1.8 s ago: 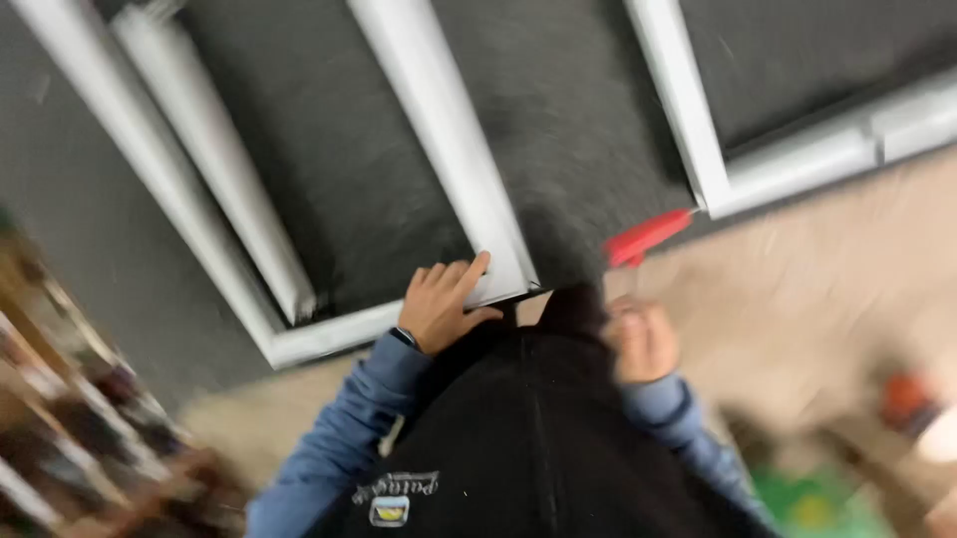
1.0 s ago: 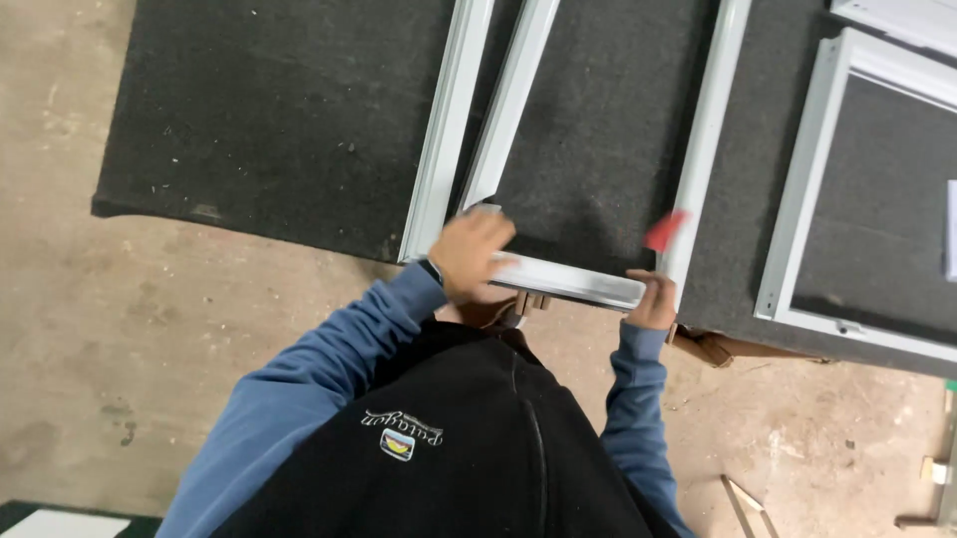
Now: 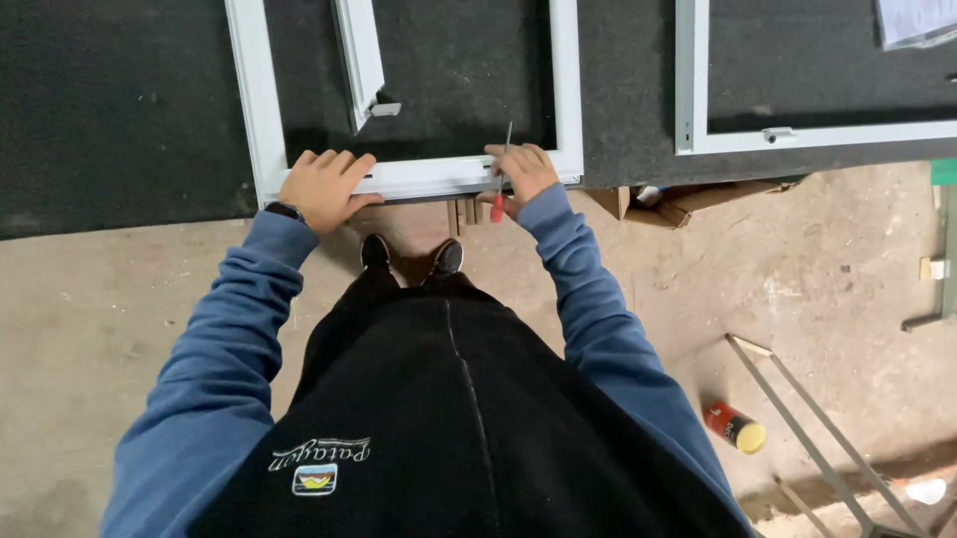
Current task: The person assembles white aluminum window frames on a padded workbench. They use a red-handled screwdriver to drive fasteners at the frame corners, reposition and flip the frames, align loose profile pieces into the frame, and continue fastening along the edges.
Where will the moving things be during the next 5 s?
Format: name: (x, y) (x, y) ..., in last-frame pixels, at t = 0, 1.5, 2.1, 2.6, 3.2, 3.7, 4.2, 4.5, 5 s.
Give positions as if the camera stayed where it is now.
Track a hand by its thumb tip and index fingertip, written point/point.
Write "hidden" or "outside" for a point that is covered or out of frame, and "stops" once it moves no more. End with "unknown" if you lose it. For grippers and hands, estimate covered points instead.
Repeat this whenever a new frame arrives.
red T-handle screwdriver: (499, 194) (333, 296) (363, 282) (360, 272) (375, 276) (378, 276) (360, 277) stops
short white slotted aluminum profile: (426, 176) (419, 207) stops
long white aluminum profile: (251, 52) (235, 91) (244, 93) (243, 97) stops
left hand: (380, 196)/(367, 159) (260, 216)/(249, 207) (265, 220)/(259, 197) (268, 220)/(260, 198) (267, 223)/(260, 201) (264, 221)/(257, 201) (244, 250)/(252, 234) (251, 252)/(252, 246) (244, 237)/(267, 238)
right hand: (483, 190)/(498, 164) (327, 301)/(317, 281) (351, 282)/(350, 263) (351, 274)/(353, 257) (369, 285)/(378, 272) (381, 277)/(395, 266) (343, 313)/(378, 262) stops

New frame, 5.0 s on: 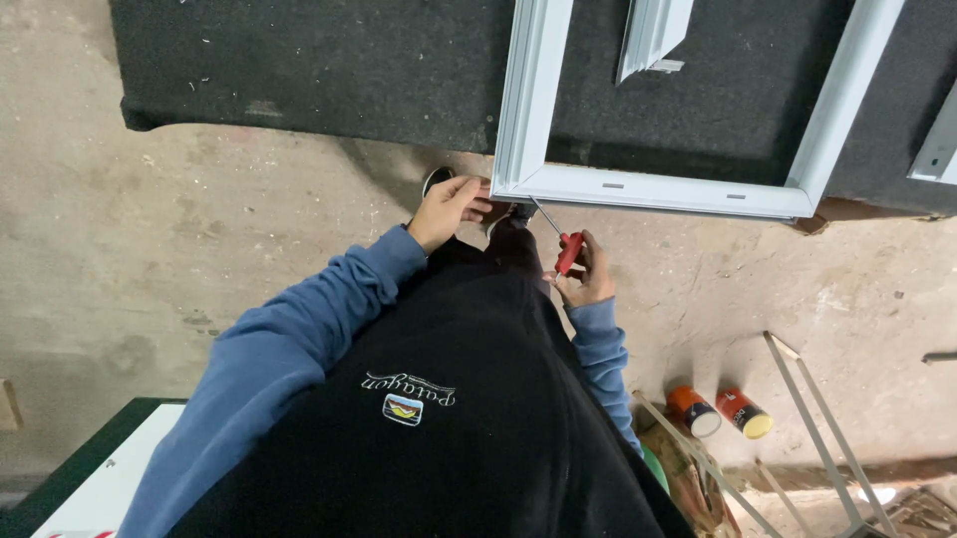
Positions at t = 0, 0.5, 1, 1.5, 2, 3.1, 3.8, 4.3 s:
long white aluminum profile: (538, 45) (539, 32) (539, 26) stops
left hand: (474, 182)/(489, 186) (522, 178)/(518, 168) (521, 184)/(516, 173) (498, 182)/(500, 177) (496, 185)/(499, 182) (515, 175)/(513, 178) (518, 183)/(512, 178) (491, 188)/(493, 193)
right hand: (543, 274)/(587, 231) (536, 273)/(589, 234) (547, 268)/(585, 235) (586, 226)/(564, 259) (554, 263)/(575, 228) (569, 241)/(554, 238) (557, 245)/(573, 234) (567, 257)/(570, 237)

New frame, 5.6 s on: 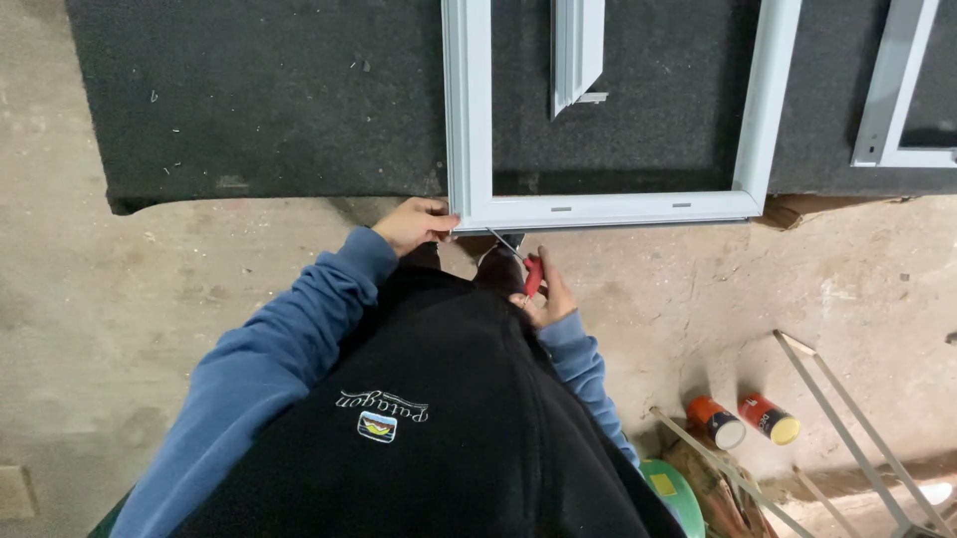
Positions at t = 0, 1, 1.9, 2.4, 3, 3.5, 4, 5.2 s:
red T-handle screwdriver: (531, 269) (535, 266) (514, 251) (525, 261) (516, 263) (515, 263) (525, 269) (525, 274)
short white slotted aluminum profile: (613, 211) (620, 211) (624, 208) (619, 217) (623, 219) (619, 223) (625, 228) (640, 236)
long white aluminum profile: (468, 67) (472, 55) (476, 65) (468, 62) (471, 20) (473, 28) outside outside
left hand: (456, 219)/(461, 222) (486, 209)/(450, 174) (483, 208)/(466, 168) (491, 213)/(450, 174) (488, 212)/(442, 170) (478, 217)/(444, 156) (478, 219)/(444, 177) (490, 228)/(462, 199)
right hand: (507, 305)/(543, 248) (510, 295)/(540, 245) (515, 242)/(503, 254) (509, 248)/(510, 250) (508, 264)/(537, 248) (511, 259)/(532, 260) (517, 267)/(523, 261) (519, 269)/(526, 265)

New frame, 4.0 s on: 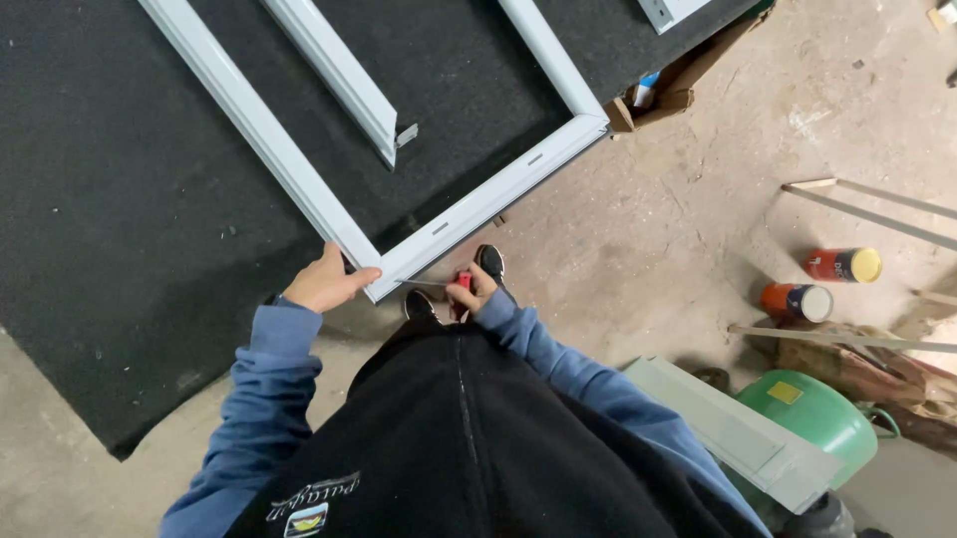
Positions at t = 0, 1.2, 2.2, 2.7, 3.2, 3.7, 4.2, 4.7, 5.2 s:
red T-handle screwdriver: (459, 284) (465, 288) (576, 207) (574, 200) (588, 193) (566, 207) (560, 210) (587, 197) (575, 200)
short white slotted aluminum profile: (489, 199) (498, 199) (535, 171) (556, 172) (568, 163) stops
long white aluminum profile: (254, 120) (232, 91) outside stops
long white aluminum profile: (541, 37) (541, 37) outside outside outside outside outside outside outside
left hand: (378, 272)/(340, 258) (387, 272)/(360, 265) (613, 110)/(628, 94) (595, 116)/(599, 132) (603, 112)/(603, 130) (603, 111)/(602, 128) (608, 112)/(602, 129) (610, 109)/(606, 127) (607, 109)/(608, 122)
right hand: (451, 287)/(455, 279) (456, 288)/(464, 281) (570, 197)/(575, 191) (578, 191)/(575, 185) (588, 183)/(590, 181) (580, 205)/(568, 205) (571, 218)/(553, 208) (586, 202)/(597, 199) (594, 206)/(569, 197)

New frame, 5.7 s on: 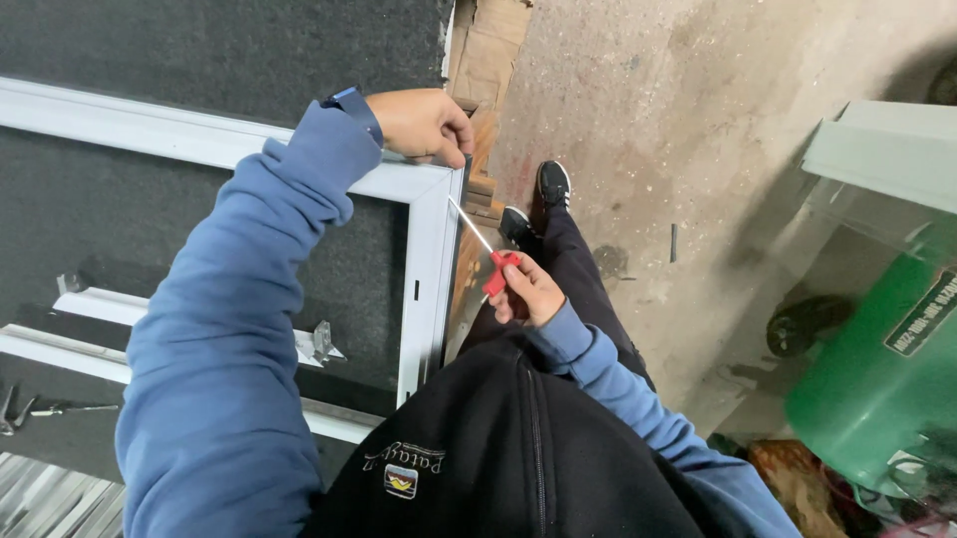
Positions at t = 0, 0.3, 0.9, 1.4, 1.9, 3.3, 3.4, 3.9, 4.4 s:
red T-handle screwdriver: (499, 266) (498, 270) (498, 269) (477, 282) (475, 282) (476, 267) (479, 265) (479, 257) (508, 265)
short white slotted aluminum profile: (426, 302) (425, 305) (425, 300) (409, 286) (408, 279) (410, 287) (410, 287) (405, 282) (405, 278)
long white aluminum profile: (60, 353) (60, 353) (81, 349) (95, 317) (94, 302) (73, 323) (76, 321) (77, 307) (89, 301)
long white aluminum profile: (142, 129) (142, 130) (157, 127) (183, 133) (189, 130) (172, 132) (177, 135) (176, 128) (179, 123)
left hand: (457, 168)/(460, 160) (458, 168)/(461, 162) (456, 158)/(448, 147) (445, 151)/(445, 141) (431, 154)/(438, 145) (444, 158)/(459, 154) (446, 162)/(457, 159) (443, 160)/(451, 153) (452, 147)/(455, 149)
right hand: (512, 267)/(496, 260) (503, 277)/(497, 260) (497, 256)/(502, 258) (448, 218)/(464, 205) (450, 219)/(456, 199) (462, 203)/(461, 189) (468, 210)/(467, 189) (467, 300)/(473, 252) (531, 250)/(506, 254)

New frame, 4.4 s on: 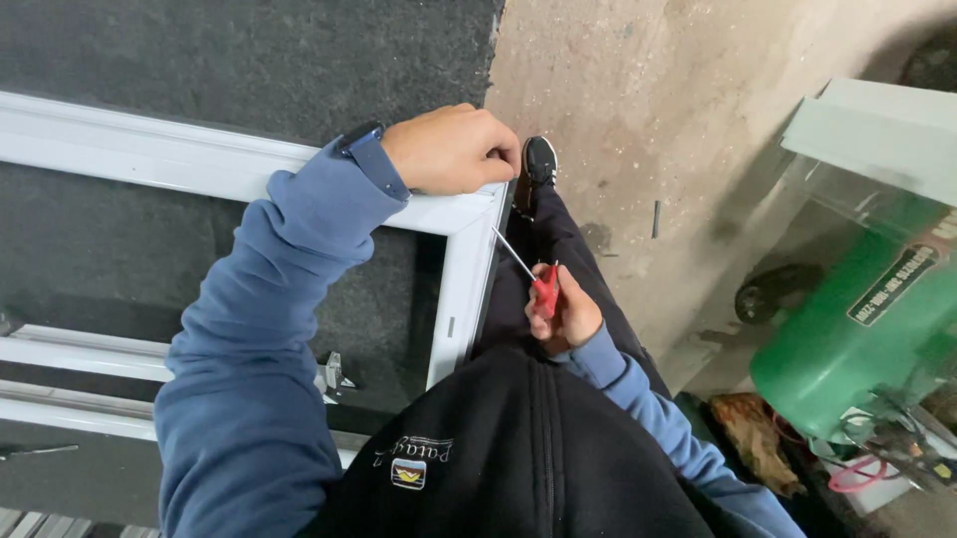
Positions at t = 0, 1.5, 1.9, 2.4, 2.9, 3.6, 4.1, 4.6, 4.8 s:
red T-handle screwdriver: (543, 287) (538, 293) (537, 295) (536, 302) (512, 316) (530, 299) (514, 295) (521, 263) (519, 298)
short white slotted aluminum profile: (455, 327) (458, 330) (454, 339) (454, 358) (443, 373) (444, 348) (443, 351) (441, 374) (431, 382)
long white aluminum profile: (75, 411) outside outside (5, 521) outside (65, 523) (73, 526) outside outside
long white aluminum profile: (165, 154) (113, 149) (106, 161) (99, 198) (71, 222) (91, 190) (91, 194) (86, 234) (55, 238)
left hand: (508, 175)/(508, 173) (461, 245)/(487, 198) (459, 242)/(506, 179) (447, 267)/(468, 199) (473, 266)/(443, 222) (459, 264)/(516, 162) (444, 270)/(491, 192) (466, 276)/(447, 217) (466, 283)/(431, 230)
right hand: (568, 270)/(541, 275) (523, 321)/(549, 266) (521, 321)/(546, 271) (571, 284)/(529, 289) (512, 309)/(511, 282) (521, 295)/(525, 267) (521, 327)/(519, 302) (524, 288)/(529, 274) (506, 327)/(518, 312)

